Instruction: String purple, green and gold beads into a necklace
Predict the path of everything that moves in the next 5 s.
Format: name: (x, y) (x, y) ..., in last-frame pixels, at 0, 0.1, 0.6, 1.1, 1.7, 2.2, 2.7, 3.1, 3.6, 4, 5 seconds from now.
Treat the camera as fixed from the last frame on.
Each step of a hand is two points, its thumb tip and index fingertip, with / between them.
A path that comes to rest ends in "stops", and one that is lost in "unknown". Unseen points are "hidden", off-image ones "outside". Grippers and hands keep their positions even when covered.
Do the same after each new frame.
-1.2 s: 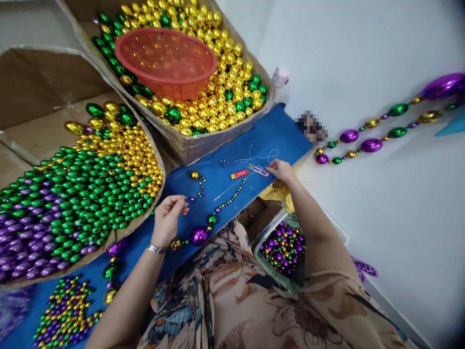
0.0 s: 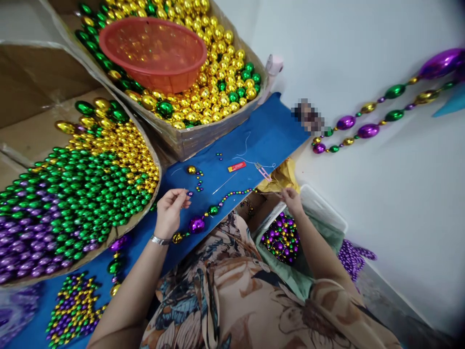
length of white thread: (248, 158) (248, 160) (248, 161) (256, 158) (246, 154) (246, 154) (245, 156) (244, 151) (230, 157) (212, 162) (214, 164)
right hand: (281, 187)/(282, 193) (278, 182)/(277, 188) (284, 161)/(284, 164) (276, 134)/(279, 139) (364, 160)/(343, 160) (276, 185)/(276, 186) (247, 170)/(248, 170) (246, 155)/(244, 154) (232, 158)/(230, 159) (194, 189)/(192, 191) (195, 191)/(193, 181)

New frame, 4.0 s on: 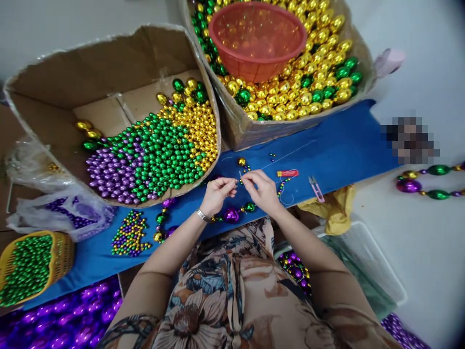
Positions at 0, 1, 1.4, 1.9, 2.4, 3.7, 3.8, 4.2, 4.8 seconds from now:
left hand: (237, 182)/(236, 183) (238, 184)/(237, 183) (238, 184)/(236, 183) (237, 183)/(235, 183) (240, 186)/(238, 188) (242, 187)/(240, 188) (242, 188)/(240, 189) stops
right hand: (246, 180)/(241, 181) (244, 182)/(245, 172) (242, 187)/(240, 176) (252, 189)/(249, 184) (241, 182)/(240, 185) (242, 182)/(240, 181) (240, 183)/(239, 182) (241, 184)/(240, 181) (245, 181)/(254, 186)

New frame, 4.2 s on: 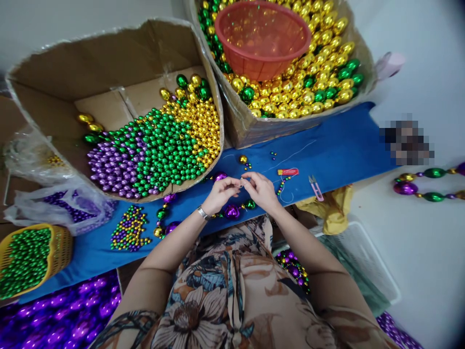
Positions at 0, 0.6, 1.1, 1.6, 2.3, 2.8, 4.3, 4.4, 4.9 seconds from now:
red lighter: (288, 172) (288, 172) (288, 172) (288, 172) (288, 171) (300, 179) hidden hidden hidden
right hand: (242, 181)/(242, 178) (247, 178)/(255, 183) (243, 178)/(244, 181) (304, 173)/(305, 172) (293, 174)/(291, 165) (300, 187)/(299, 174) (248, 174)/(248, 184) stops

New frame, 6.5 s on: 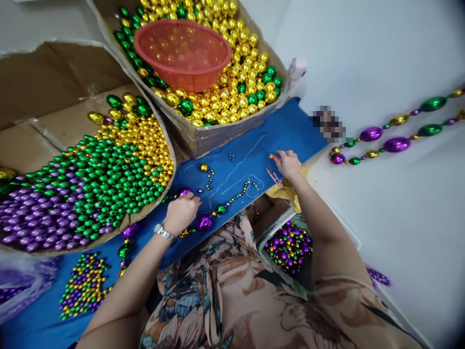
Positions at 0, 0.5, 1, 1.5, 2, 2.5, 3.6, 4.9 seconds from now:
pink thread snips: (275, 177) (273, 173) (275, 172) (272, 163) (262, 159) (257, 155) (260, 169) (260, 169)
length of white thread: (236, 168) (251, 153) (253, 149) (239, 158) (235, 163) (235, 165) (228, 171) (222, 181)
left hand: (200, 201)/(198, 204) (250, 158)/(249, 158) (252, 153)/(250, 152) (223, 170)/(222, 173) (217, 182)/(213, 185) (213, 188)/(210, 192) (213, 196)/(214, 198) (206, 201)/(207, 199)
right hand: (275, 160)/(277, 156) (271, 178)/(272, 173) (273, 175)/(271, 172) (265, 165)/(265, 159) (259, 162)/(261, 153) (255, 158)/(256, 151) (268, 165)/(268, 162) (234, 186)/(236, 188)

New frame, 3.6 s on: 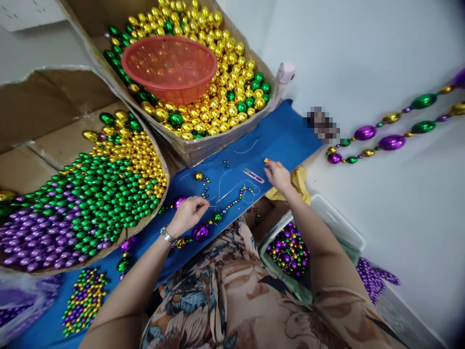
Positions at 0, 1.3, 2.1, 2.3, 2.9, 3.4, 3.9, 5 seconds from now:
partly strung bead necklace: (201, 232) (201, 233) (194, 236) (193, 236) (191, 238) stops
length of white thread: (221, 179) (216, 189) (214, 197) (213, 197) (198, 214) (177, 227) (178, 227) (185, 222)
left hand: (207, 206)/(208, 208) (200, 212)/(201, 209) (177, 209)/(181, 206) (172, 214)/(175, 211) (168, 216)/(171, 212) (171, 218)/(174, 213) (172, 218)/(175, 215) (174, 222)/(179, 215)
right hand: (262, 170)/(263, 167) (228, 194)/(231, 195) (219, 174)/(227, 175) (219, 174)/(224, 176) (198, 194)/(201, 193) (173, 218)/(174, 218) (174, 218)/(179, 224) (182, 208)/(183, 208)

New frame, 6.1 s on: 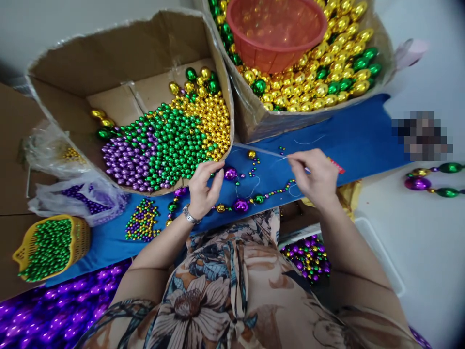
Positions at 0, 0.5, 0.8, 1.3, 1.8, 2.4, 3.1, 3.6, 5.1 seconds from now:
long beading needle: (262, 150) (420, 86) (438, 104) outside outside (260, 173) (251, 174) (254, 159) (246, 170)
large round gold bead: (251, 155) (251, 155) (251, 155) (251, 155) (252, 149) (239, 144) (236, 154) (260, 168) (255, 178)
length of white thread: (256, 184) (283, 180) (288, 187) (292, 181) (297, 192) (258, 188) (250, 189) (253, 188) (248, 190)
left hand: (223, 172)/(225, 164) (247, 176)/(249, 178) (247, 178)/(247, 180) (243, 174)/(245, 176) (253, 155)/(257, 152) (233, 133)/(241, 137) (243, 156)/(231, 145) (246, 160)/(247, 152) (238, 163)/(234, 152)
right hand: (288, 163)/(284, 162) (341, 155)/(351, 148) (354, 155)/(365, 153) (403, 141)/(412, 141) (403, 157)/(422, 152) (277, 187)/(275, 189) (265, 188)/(263, 191) (269, 183)/(267, 184) (265, 186)/(262, 187)

